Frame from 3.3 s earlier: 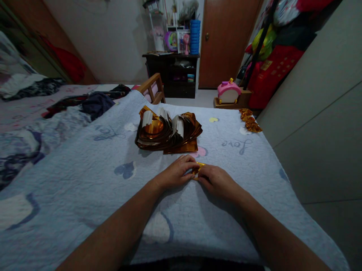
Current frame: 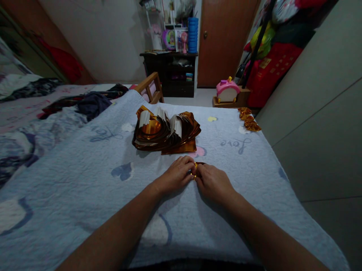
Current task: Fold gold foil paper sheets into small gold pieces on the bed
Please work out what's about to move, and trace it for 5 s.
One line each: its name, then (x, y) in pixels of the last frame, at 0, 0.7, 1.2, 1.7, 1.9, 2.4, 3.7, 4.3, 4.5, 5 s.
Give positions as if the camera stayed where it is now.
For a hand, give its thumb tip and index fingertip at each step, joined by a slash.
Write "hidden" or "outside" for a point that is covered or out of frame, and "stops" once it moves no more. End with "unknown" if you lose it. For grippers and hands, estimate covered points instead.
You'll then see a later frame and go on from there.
small folded gold foil paper: (196, 170) (200, 172) (200, 172) (201, 173) (201, 171) (202, 171) stops
left hand: (194, 176)/(195, 175) (193, 176)/(195, 176) (193, 176)/(197, 173) (193, 175)/(202, 166) (194, 176)/(202, 168) (198, 178)/(204, 165) (199, 178)/(206, 166) stops
right hand: (197, 175)/(195, 173) (209, 180)/(210, 170) (210, 168)/(211, 168) (210, 166)/(207, 164) (209, 165)/(205, 162) (209, 164)/(211, 167) (210, 165)/(205, 164) (209, 163)/(203, 166) (211, 162)/(205, 165) (210, 161)/(205, 163)

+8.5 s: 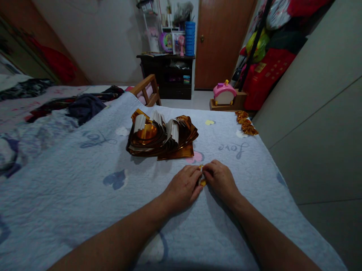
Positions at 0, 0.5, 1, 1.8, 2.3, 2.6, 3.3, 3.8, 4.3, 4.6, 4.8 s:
right hand: (206, 171)/(202, 172) (207, 172)/(202, 172) (206, 172)/(200, 173) (206, 171)/(200, 169) (205, 170)/(201, 172) (206, 172)/(201, 175) (219, 178)/(209, 184) (215, 174)/(202, 171) (217, 176)/(204, 177) (219, 176)/(213, 178) (208, 179)/(209, 175)

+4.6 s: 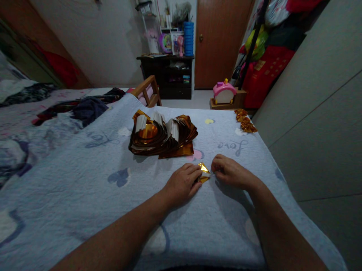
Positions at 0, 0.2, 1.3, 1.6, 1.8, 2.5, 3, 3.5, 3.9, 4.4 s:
small folded gold foil paper: (204, 172) (202, 172) (201, 172) (200, 171) (200, 171) (199, 168) (198, 166) (198, 169) (196, 169) (195, 168)
left hand: (201, 184)/(205, 175) (200, 182)/(205, 174) (197, 179)/(198, 179) (198, 178)/(201, 178) (198, 181)/(201, 179) (197, 177)/(200, 176) (193, 176)/(195, 176) (191, 175)/(195, 177) (191, 176)/(193, 177) (189, 170)/(188, 173)
right hand: (218, 173)/(213, 175) (207, 176)/(209, 173) (209, 173)/(201, 172) (211, 175)/(203, 173) (210, 175)/(202, 173) (205, 176)/(200, 173) (205, 171)/(201, 172) (205, 173)/(198, 168) (202, 174)/(197, 176) (201, 169)/(200, 172)

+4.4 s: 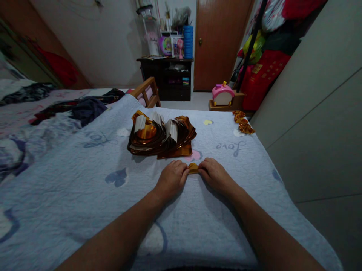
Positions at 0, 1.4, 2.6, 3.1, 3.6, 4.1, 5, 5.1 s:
left hand: (187, 170)/(186, 173) (189, 172)/(187, 172) (195, 172)/(189, 179) (194, 172)/(190, 178) (192, 174)/(191, 180) (195, 175)/(195, 179) (191, 174)/(185, 179) (191, 173)/(185, 178)
right hand: (199, 170)/(198, 172) (199, 168)/(200, 169) (195, 172)/(197, 177) (200, 170)/(204, 175) (204, 172)/(206, 175) (196, 177)/(197, 177) (209, 166)/(212, 169) (210, 166)/(211, 164)

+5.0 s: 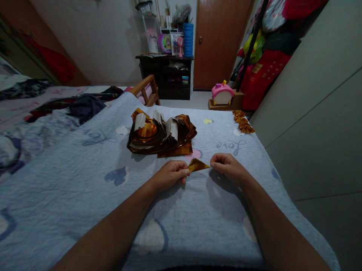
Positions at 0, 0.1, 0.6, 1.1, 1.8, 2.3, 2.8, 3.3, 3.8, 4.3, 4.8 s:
left hand: (191, 173)/(186, 178) (191, 172)/(185, 177) (193, 167)/(192, 161) (192, 169)/(195, 165) (191, 167)/(195, 168) (189, 167)/(192, 166) (186, 166)/(191, 167) stops
right hand: (209, 165)/(213, 167) (210, 165)/(211, 163) (201, 168)/(198, 165) (201, 168)/(199, 170) stops

